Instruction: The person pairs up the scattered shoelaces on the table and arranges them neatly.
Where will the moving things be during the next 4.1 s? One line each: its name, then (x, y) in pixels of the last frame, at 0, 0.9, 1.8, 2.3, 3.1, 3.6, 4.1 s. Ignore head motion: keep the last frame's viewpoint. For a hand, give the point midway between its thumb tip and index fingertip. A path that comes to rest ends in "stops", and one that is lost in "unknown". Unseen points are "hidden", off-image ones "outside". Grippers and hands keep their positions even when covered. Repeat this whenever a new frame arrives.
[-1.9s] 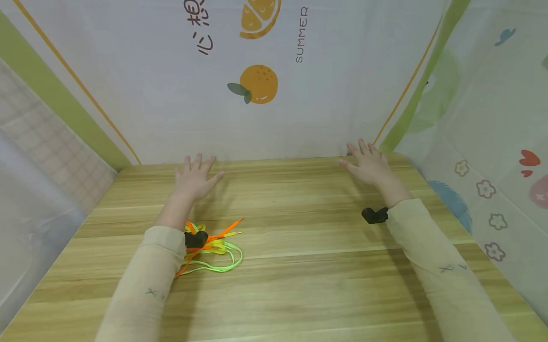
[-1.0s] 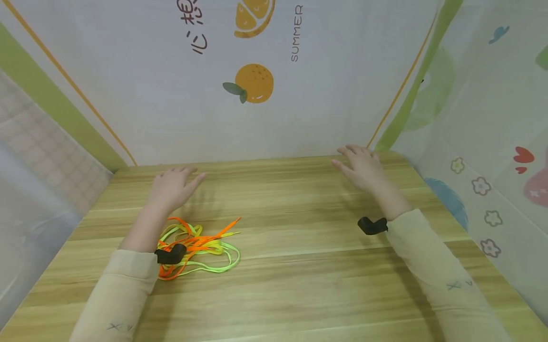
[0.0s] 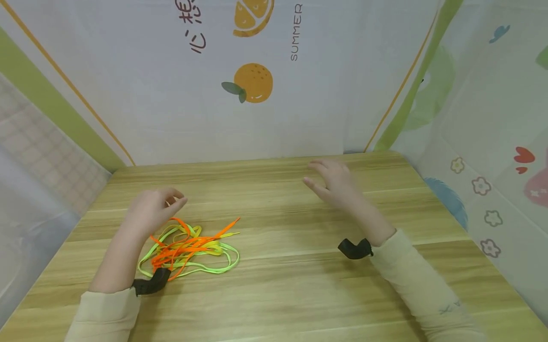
left hand: (181, 200) (191, 232) (209, 247) (212, 249) stops
right hand: (301, 174) (264, 208) (236, 243) (227, 253) (216, 258) (217, 254) (216, 252)

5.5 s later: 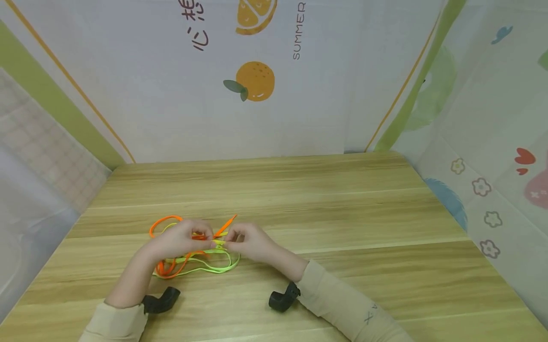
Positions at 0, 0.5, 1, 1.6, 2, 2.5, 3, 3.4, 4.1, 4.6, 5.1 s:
yellow shoelace: (219, 242) (219, 241) (219, 240) (216, 232) (222, 229) (232, 225) (241, 219) (249, 215) (257, 214) (259, 214) (263, 212)
left hand: (208, 248) (208, 244) (201, 241) (195, 240) (192, 238) (185, 235) (180, 233) (172, 228) (166, 230) (165, 229) (163, 224)
right hand: (220, 247) (219, 245) (227, 244) (247, 231) (264, 227) (290, 221) (311, 211) (328, 206) (344, 202) (348, 205) (353, 203)

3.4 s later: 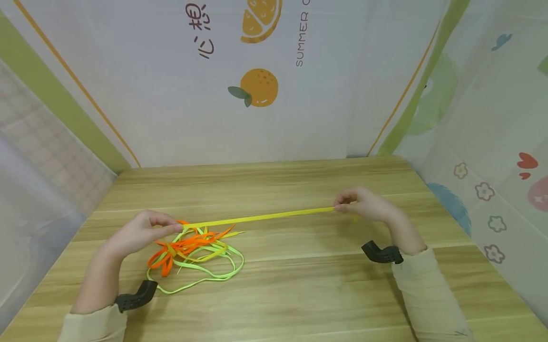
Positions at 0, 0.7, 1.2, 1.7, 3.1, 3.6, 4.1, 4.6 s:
yellow shoelace: (253, 219) (260, 217) (263, 217) (266, 215) (271, 201) (272, 196) (272, 195) (274, 192)
left hand: (177, 230) (171, 232) (170, 231) (169, 227) (168, 212) (168, 207) (171, 201) (172, 200)
right hand: (331, 209) (347, 206) (351, 209) (356, 207) (364, 192) (367, 188) (367, 186) (369, 183)

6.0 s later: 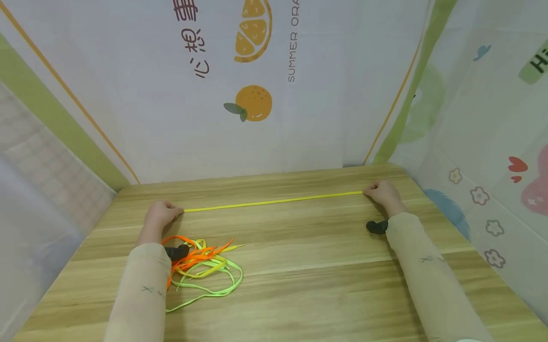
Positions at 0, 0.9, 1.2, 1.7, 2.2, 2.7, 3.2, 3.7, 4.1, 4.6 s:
left hand: (175, 213) (173, 210) (172, 209) (172, 207) (185, 218) (193, 240) (196, 253) (198, 271) (198, 278) (198, 284)
right hand: (363, 192) (364, 189) (362, 187) (353, 185) (328, 191) (303, 207) (279, 231) (253, 252) (234, 263) (224, 271)

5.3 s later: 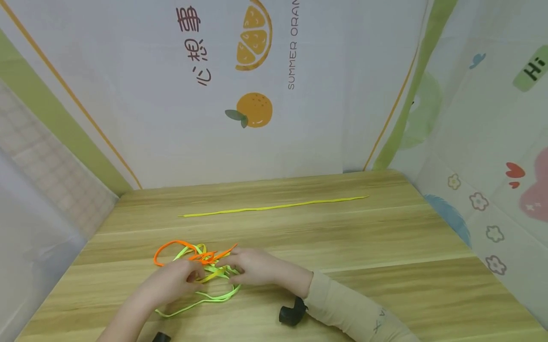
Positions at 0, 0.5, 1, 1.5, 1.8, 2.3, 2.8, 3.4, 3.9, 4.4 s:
yellow shoelace: (211, 276) (212, 277) (212, 277) (216, 278) (215, 274) (213, 269) (213, 265) (215, 259) (222, 253) (230, 250)
left hand: (200, 288) (198, 292) (198, 288) (201, 281) (201, 280) (198, 277) (189, 277) (180, 275) stops
right hand: (218, 276) (216, 279) (215, 281) (218, 283) (220, 280) (222, 272) (228, 267) (245, 254) (262, 244) (276, 240)

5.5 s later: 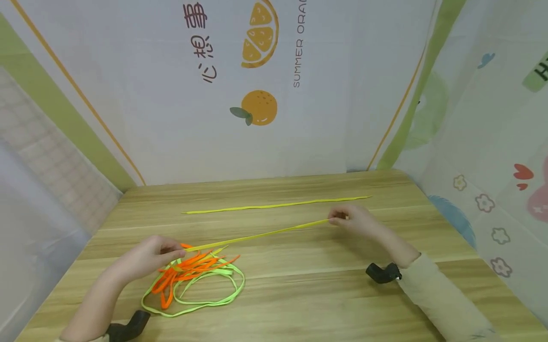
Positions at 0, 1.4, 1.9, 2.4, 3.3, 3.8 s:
yellow shoelace: (252, 237) (271, 220) (274, 216) (276, 212) (279, 210) (279, 208)
left hand: (181, 258) (171, 235) (173, 230) (176, 225) (183, 219) (182, 217)
right hand: (325, 222) (364, 208) (367, 206) (367, 203) (371, 200) (370, 200)

